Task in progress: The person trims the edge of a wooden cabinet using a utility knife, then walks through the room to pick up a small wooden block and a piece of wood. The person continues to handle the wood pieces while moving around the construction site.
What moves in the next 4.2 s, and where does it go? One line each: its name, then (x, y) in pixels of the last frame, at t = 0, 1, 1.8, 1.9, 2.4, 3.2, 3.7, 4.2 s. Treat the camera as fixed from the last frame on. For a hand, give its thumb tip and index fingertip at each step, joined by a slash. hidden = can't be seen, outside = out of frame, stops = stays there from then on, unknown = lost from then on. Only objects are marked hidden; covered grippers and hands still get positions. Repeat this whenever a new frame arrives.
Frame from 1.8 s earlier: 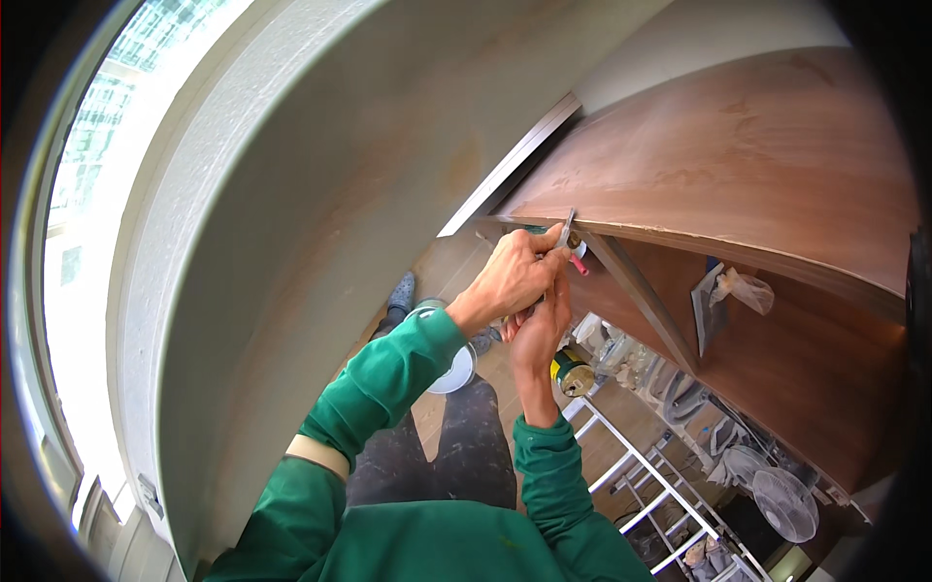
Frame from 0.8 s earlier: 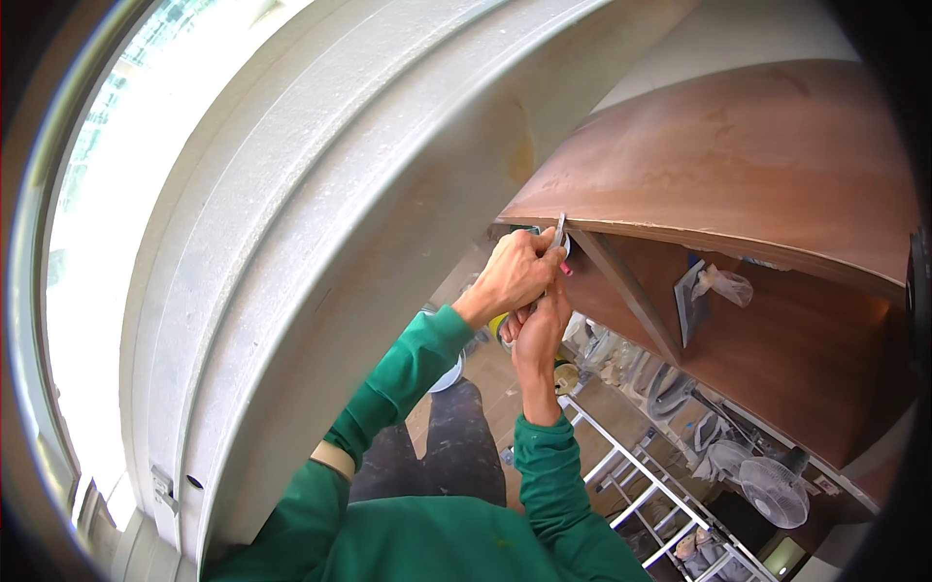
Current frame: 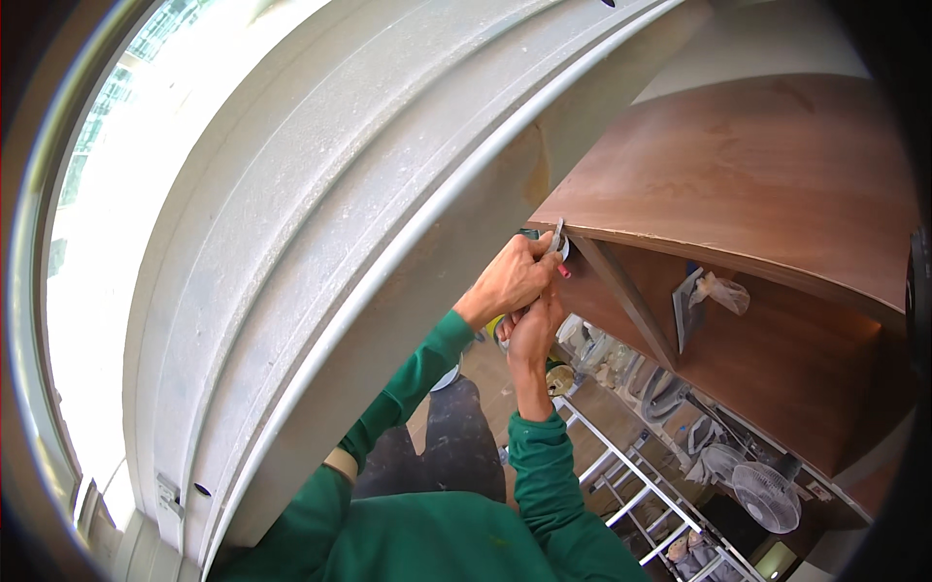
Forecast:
utility knife with orange trim: (555, 246) (547, 241) (544, 245) (544, 247) (517, 251) (535, 347) (532, 257) (535, 257)
left hand: (558, 259)/(552, 246) (550, 247)/(547, 246) (547, 254)/(539, 239) (546, 256)/(542, 248) (528, 255)/(523, 242) (537, 258)/(546, 221) (542, 245)/(541, 244) (545, 247)/(537, 253)
right hand: (549, 273)/(529, 263) (546, 261)/(527, 249) (542, 265)/(526, 249) (543, 268)/(524, 254) (519, 261)/(499, 253) (524, 355)/(526, 349) (526, 259)/(513, 265) (529, 267)/(515, 272)

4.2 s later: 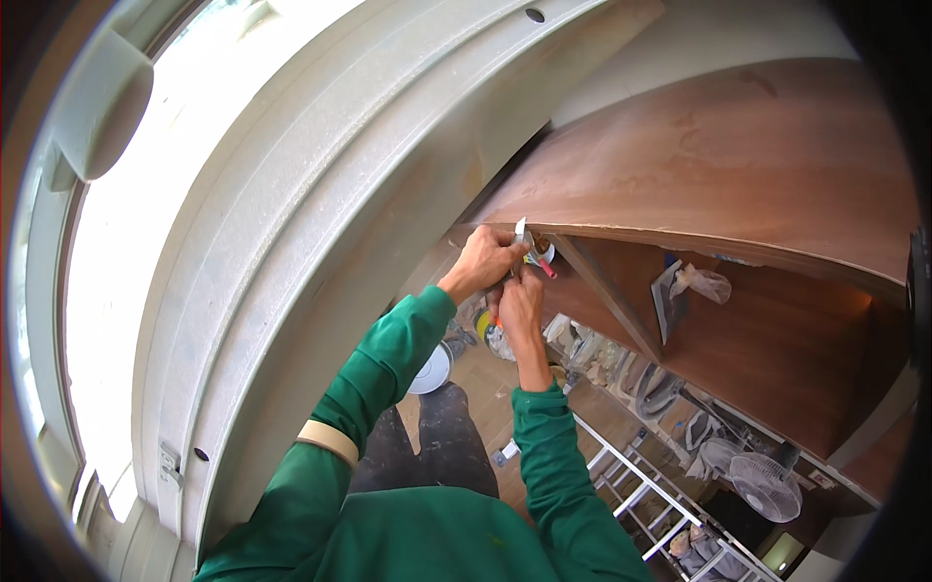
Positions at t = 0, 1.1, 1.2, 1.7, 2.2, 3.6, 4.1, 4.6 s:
utility knife with orange trim: (515, 256) (523, 257) (523, 255) (520, 263) (527, 291) (538, 247) stops
left hand: (524, 247)/(518, 253) (530, 247)/(523, 255) (530, 245)/(522, 254) (524, 251)/(519, 255) (532, 265)/(520, 258) (534, 249)/(534, 257) stops
right hand: (510, 266)/(497, 272) (518, 267)/(511, 258) (520, 265)/(510, 258) (516, 271)/(501, 275) (543, 275)/(517, 286) (538, 253)/(525, 249) (538, 252)/(527, 248) (541, 254)/(533, 248)

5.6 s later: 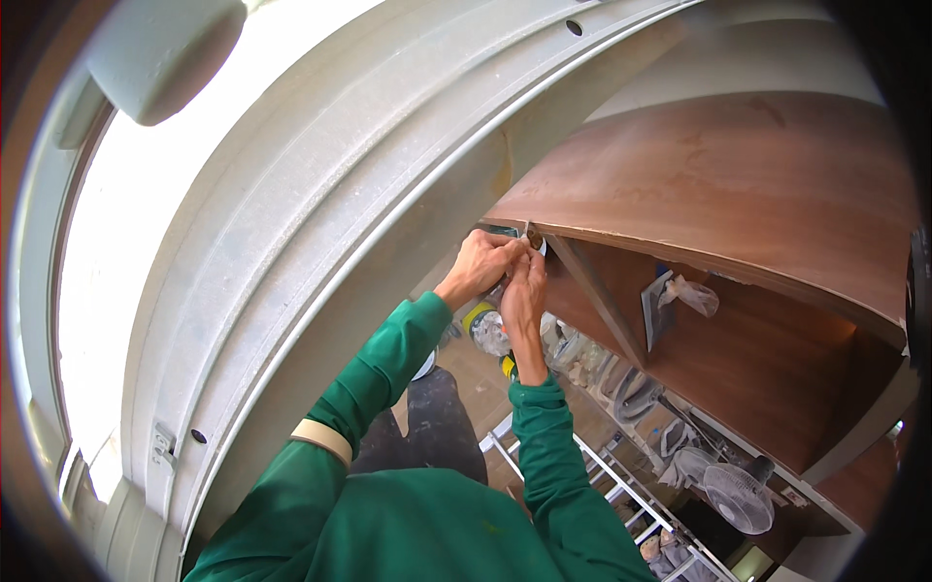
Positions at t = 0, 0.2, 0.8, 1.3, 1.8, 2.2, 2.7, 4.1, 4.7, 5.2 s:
utility knife with orange trim: (523, 244) (523, 249) (510, 371) (540, 338) (543, 327) (546, 325) (546, 300) (534, 251) (531, 245) (541, 246)
left hand: (523, 245)/(520, 255) (519, 252)/(519, 248) (521, 219)/(524, 214) (515, 225)/(515, 224) (510, 224)/(511, 210) (535, 232)/(536, 221) (539, 231)/(538, 222) (532, 234)/(535, 244) (527, 231)/(531, 242) (535, 238)/(534, 248)
right hand: (525, 248)/(516, 247) (524, 255)/(516, 249) (510, 362)/(503, 359) (544, 310)/(541, 300) (554, 305)/(540, 288) (559, 299)/(545, 283) (557, 276)/(541, 263) (536, 241)/(544, 224) stops

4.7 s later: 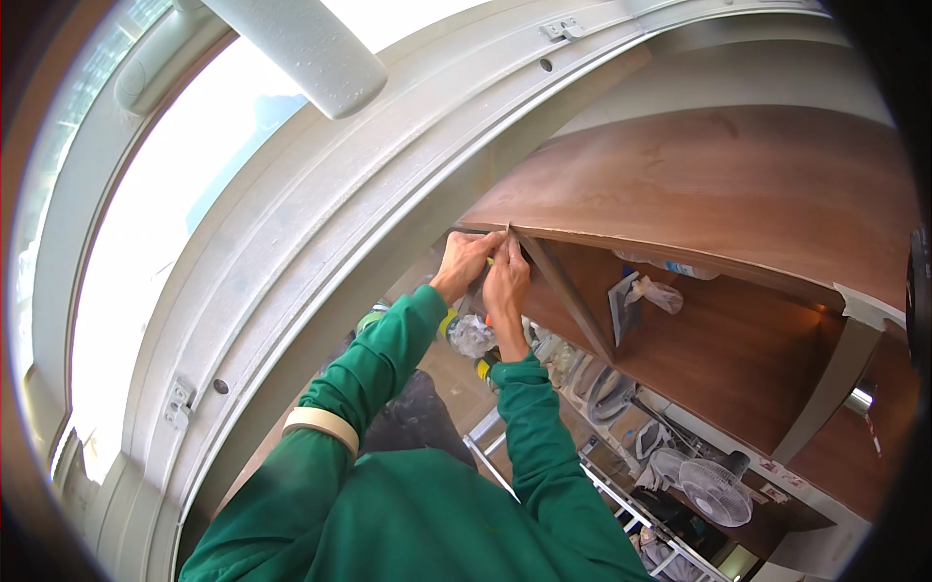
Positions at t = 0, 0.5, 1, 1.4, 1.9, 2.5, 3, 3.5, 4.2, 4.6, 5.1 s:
utility knife with orange trim: (505, 247) (514, 248) (513, 247) (494, 256) (508, 301) (522, 311) (567, 311) (585, 311) (566, 299) (561, 300) (546, 306)
left hand: (502, 234)/(505, 245) (509, 240)/(508, 249) (509, 241)/(505, 249) (489, 239)/(494, 247) (507, 233)/(511, 223) (530, 261)/(529, 264) (553, 243)/(553, 217) (565, 234)/(564, 226) (570, 264)/(564, 296) (563, 264)/(557, 299) (538, 272)/(538, 296)
right hand: (504, 241)/(511, 230) (508, 243)/(517, 229) (513, 240)/(514, 230) (497, 246)/(496, 234) (524, 281)/(510, 262) (542, 286)/(513, 279) (589, 285)/(563, 271) (615, 277)/(584, 264) (585, 256)/(562, 255) (582, 259)/(560, 253) (565, 264)/(545, 258)

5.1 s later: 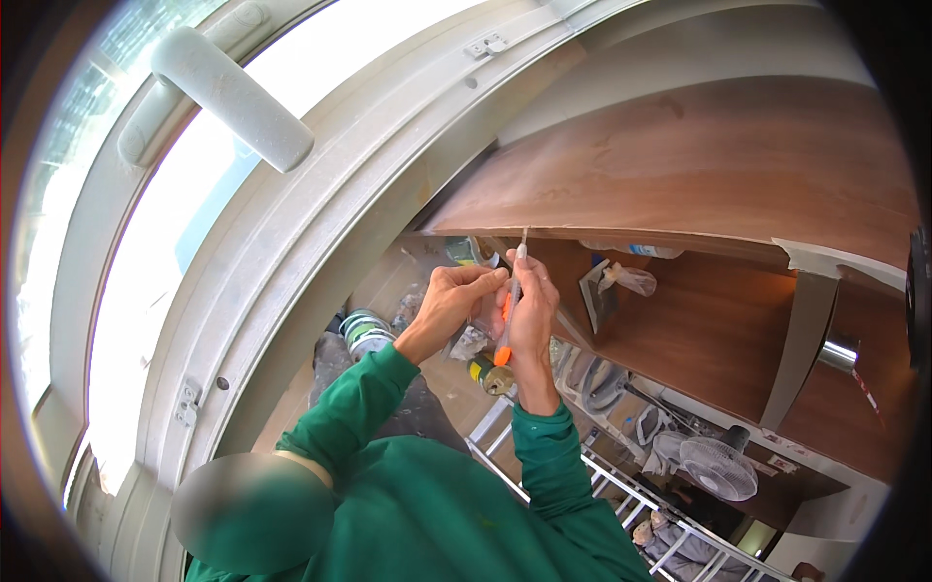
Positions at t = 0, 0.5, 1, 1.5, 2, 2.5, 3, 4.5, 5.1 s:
utility knife with orange trim: (513, 298) (499, 306) (461, 448) (448, 501) hidden hidden hidden hidden hidden
small flat dark rectangular piece: hidden hidden hidden hidden hidden (350, 382) (397, 352) (492, 488) (528, 520)
left hand: (501, 267)/(505, 289) (464, 254)/(465, 255) (519, 223)/(522, 218) (409, 264)/(392, 268) (296, 381)/(294, 382) (383, 375)/(379, 380) (417, 359)/(416, 357) (489, 495)/(491, 491) (524, 526)/(523, 525)
right hand: (526, 257)/(508, 254) (510, 275)/(491, 274) (463, 444)/(463, 427) (452, 502)/(450, 488) (414, 521)/(414, 510) (396, 502)/(393, 490) (398, 503)/(392, 497) (408, 562)/(406, 554) (456, 570)/(455, 566)

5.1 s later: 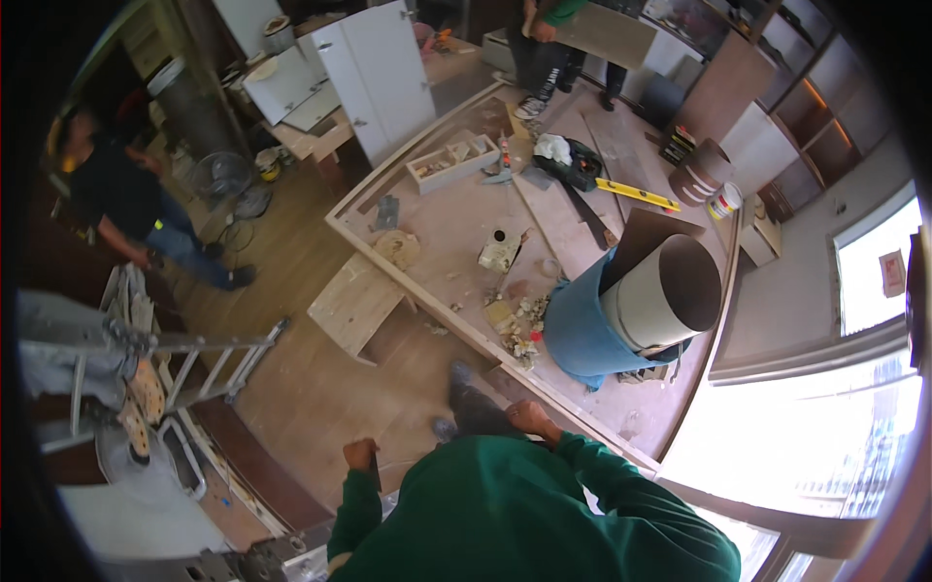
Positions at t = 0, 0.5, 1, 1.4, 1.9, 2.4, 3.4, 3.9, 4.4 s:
small flat dark rectangular piece: (374, 471) (342, 441) (312, 410) (310, 342) (332, 320) (362, 291) (415, 269) (376, 270) (384, 281)
left hand: (373, 446)/(375, 447) (345, 480)/(343, 484) (324, 390)/(320, 394) (329, 328)/(321, 328) (335, 312)/(331, 318) (357, 257)/(356, 269) (355, 416)/(348, 417) (340, 271)/(348, 269) (365, 261)/(369, 257)
right hand: (509, 416)/(506, 416) (459, 367)/(464, 366) (371, 329)/(378, 325) (199, 337)/(189, 312) (261, 315)/(259, 298) (377, 287)/(380, 294) (418, 265)/(416, 267) (382, 263)/(377, 266) (385, 276)/(383, 280)

